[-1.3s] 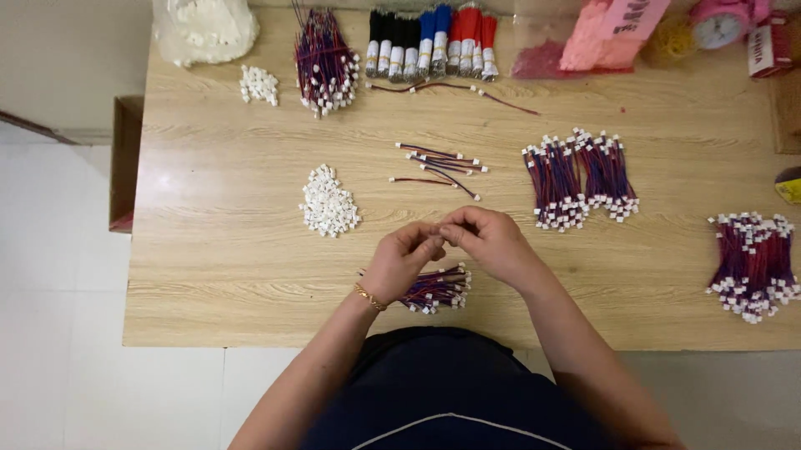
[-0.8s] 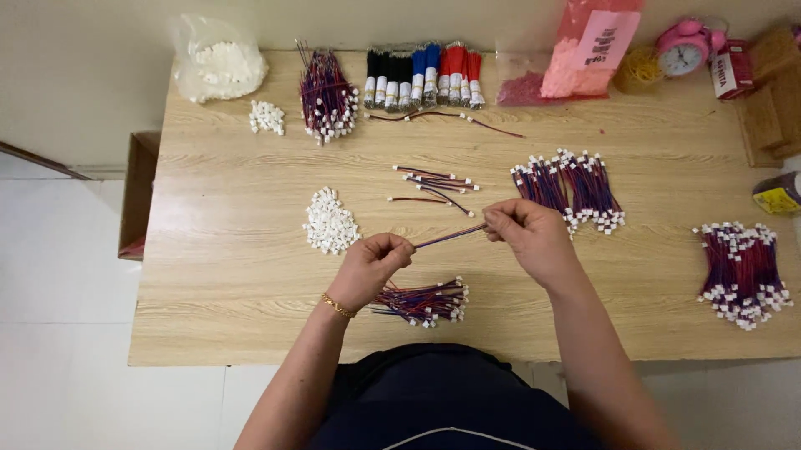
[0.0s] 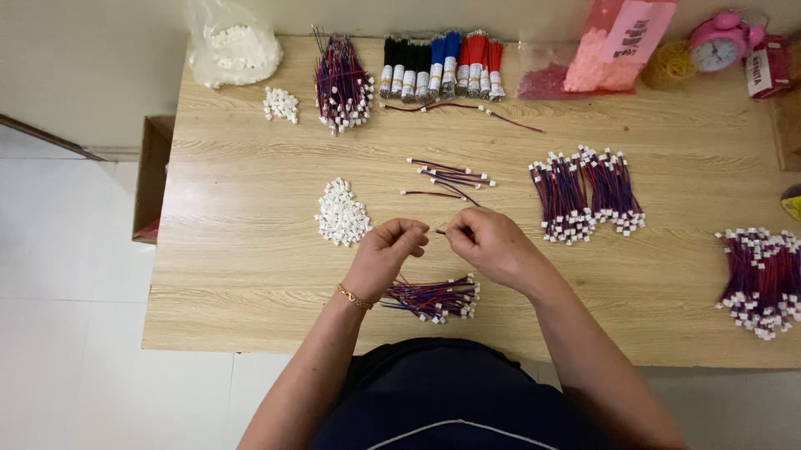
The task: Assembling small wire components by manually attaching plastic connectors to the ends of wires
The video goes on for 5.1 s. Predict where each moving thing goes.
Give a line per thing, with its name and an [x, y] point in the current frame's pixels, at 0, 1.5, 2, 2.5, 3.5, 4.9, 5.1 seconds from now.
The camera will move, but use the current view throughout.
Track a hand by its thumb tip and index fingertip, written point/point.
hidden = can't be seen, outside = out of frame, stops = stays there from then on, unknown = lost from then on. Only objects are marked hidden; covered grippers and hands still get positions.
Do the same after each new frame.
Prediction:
left hand: [422, 229]/[427, 229] [370, 229]/[368, 230] [366, 230]/[364, 235] [398, 226]/[404, 218] [415, 230]/[427, 227] [421, 223]/[428, 225] [421, 219]/[429, 221]
right hand: [450, 239]/[454, 237] [432, 238]/[433, 239] [440, 236]/[440, 237] [445, 246]/[446, 246] [448, 241]/[449, 243] [438, 239]/[448, 241] [435, 234]/[445, 236]

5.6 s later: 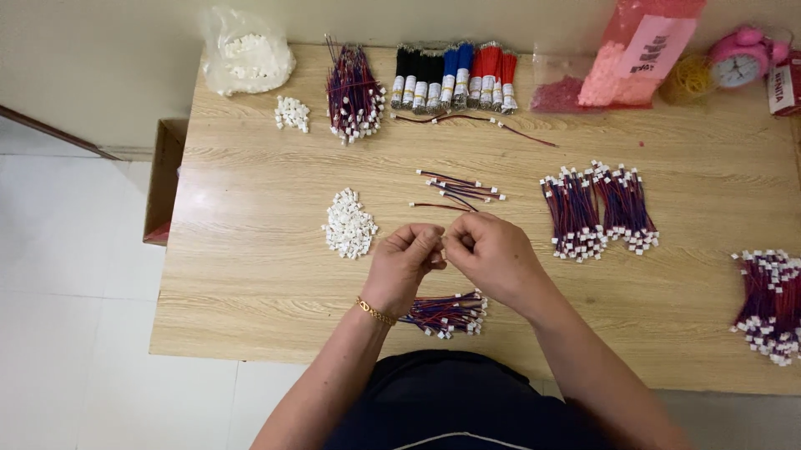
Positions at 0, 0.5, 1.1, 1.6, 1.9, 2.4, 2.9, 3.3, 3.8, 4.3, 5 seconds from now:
red and blue wire pair: [444, 243] [435, 229] [437, 237] [439, 233] [445, 234] [446, 232] [445, 230] [440, 230] [462, 201] [468, 208] [468, 208]
red and blue wire pair: hidden hidden hidden hidden hidden hidden hidden hidden hidden [461, 294] [483, 278]
left hand: [435, 230]/[441, 234] [424, 220]/[431, 226] [421, 224]/[433, 227] [422, 222]/[434, 226] [425, 223]/[436, 224] [424, 224]/[435, 223] [425, 222]/[435, 224] [430, 225]/[437, 228] [423, 264]/[419, 254] [448, 309]/[441, 290] [488, 287]/[490, 276]
right hand: [445, 244]/[453, 248] [442, 228]/[436, 226] [442, 245]/[442, 244] [443, 242]/[447, 242] [446, 243]/[457, 249] [454, 237]/[459, 243] [456, 234]/[458, 241] [447, 233]/[452, 240] [452, 206]/[452, 204] [477, 300]/[475, 291] [488, 284]/[484, 266]

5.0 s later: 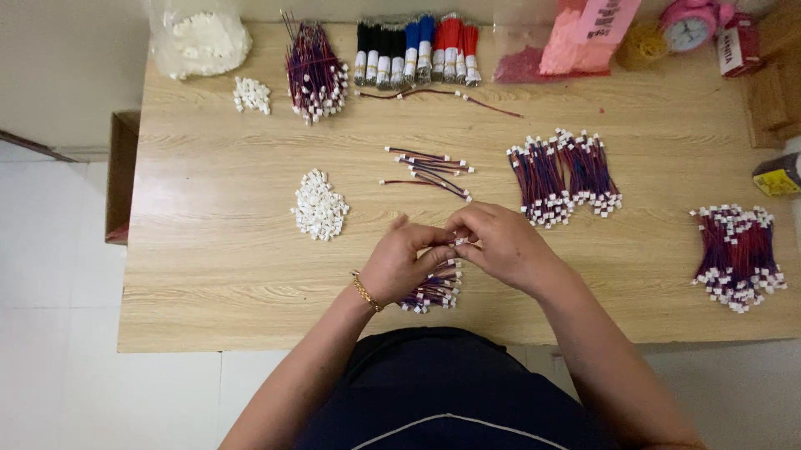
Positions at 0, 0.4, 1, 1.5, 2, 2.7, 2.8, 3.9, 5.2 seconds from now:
red and blue wire pair: [452, 243] [403, 235] [432, 221] [415, 228] [410, 221] [405, 215] [405, 223] [402, 229] [411, 221]
left hand: [457, 250]/[459, 240] [408, 236]/[414, 235] [394, 232]/[398, 233] [408, 230]/[414, 229] [408, 224]/[407, 222] [397, 218]/[398, 218] [396, 227]/[396, 227] [344, 203]/[342, 206] [387, 214]/[397, 208]
right hand: [457, 249]/[452, 230] [465, 245]/[464, 219] [472, 212]/[469, 206] [419, 229]/[424, 227] [419, 222]/[421, 228] [416, 219]/[414, 212] [413, 224]/[410, 218] [402, 231]/[407, 232] [415, 225]/[418, 229]

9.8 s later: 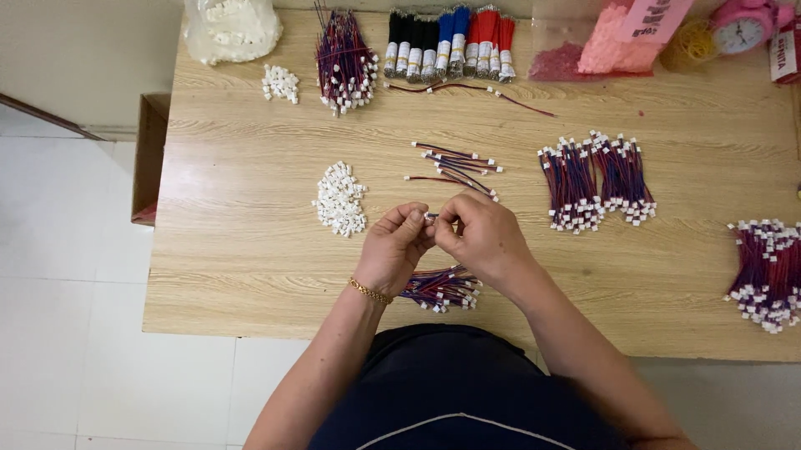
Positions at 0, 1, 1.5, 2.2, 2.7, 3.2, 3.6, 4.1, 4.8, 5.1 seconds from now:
red and blue wire pair: [436, 217] [434, 216] [433, 206] [460, 198] stops
red and blue wire pair: hidden hidden hidden [460, 267] [466, 265] [472, 259] [466, 243] [448, 240] [444, 229] [442, 228]
small white plastic connector: [427, 216] [428, 218] [428, 209] [429, 198] stops
left hand: [417, 213]/[424, 209] [422, 215]/[427, 211] [426, 204]/[429, 200] [451, 276]/[443, 271] [468, 280]/[461, 245] [468, 261]/[471, 260] [426, 248]/[429, 250] [440, 242]/[442, 244] [428, 227]/[433, 230] [434, 228]/[435, 230]
right hand: [440, 220]/[448, 224] [434, 214]/[443, 218] [434, 210]/[441, 210] [472, 270]/[471, 259] [478, 268]/[477, 254] [478, 259]/[472, 255] [506, 247]/[506, 238] [455, 243]/[455, 240] [456, 234]/[458, 234] [452, 230]/[454, 230]

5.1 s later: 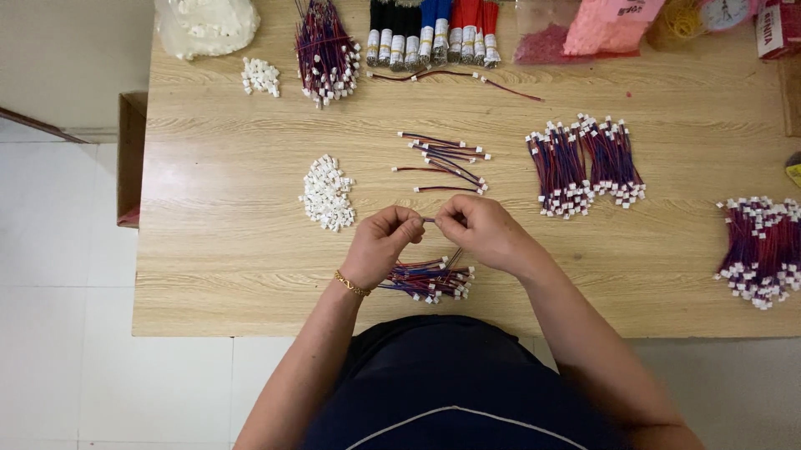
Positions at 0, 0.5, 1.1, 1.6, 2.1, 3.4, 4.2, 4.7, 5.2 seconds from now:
left hand: [421, 220]/[421, 222] [417, 220]/[418, 222] [414, 219]/[420, 221] [416, 220]/[418, 221] [414, 217]/[417, 220] [421, 226]/[420, 223] [356, 178]/[355, 180] [392, 193]/[393, 191] [408, 214]/[419, 214]

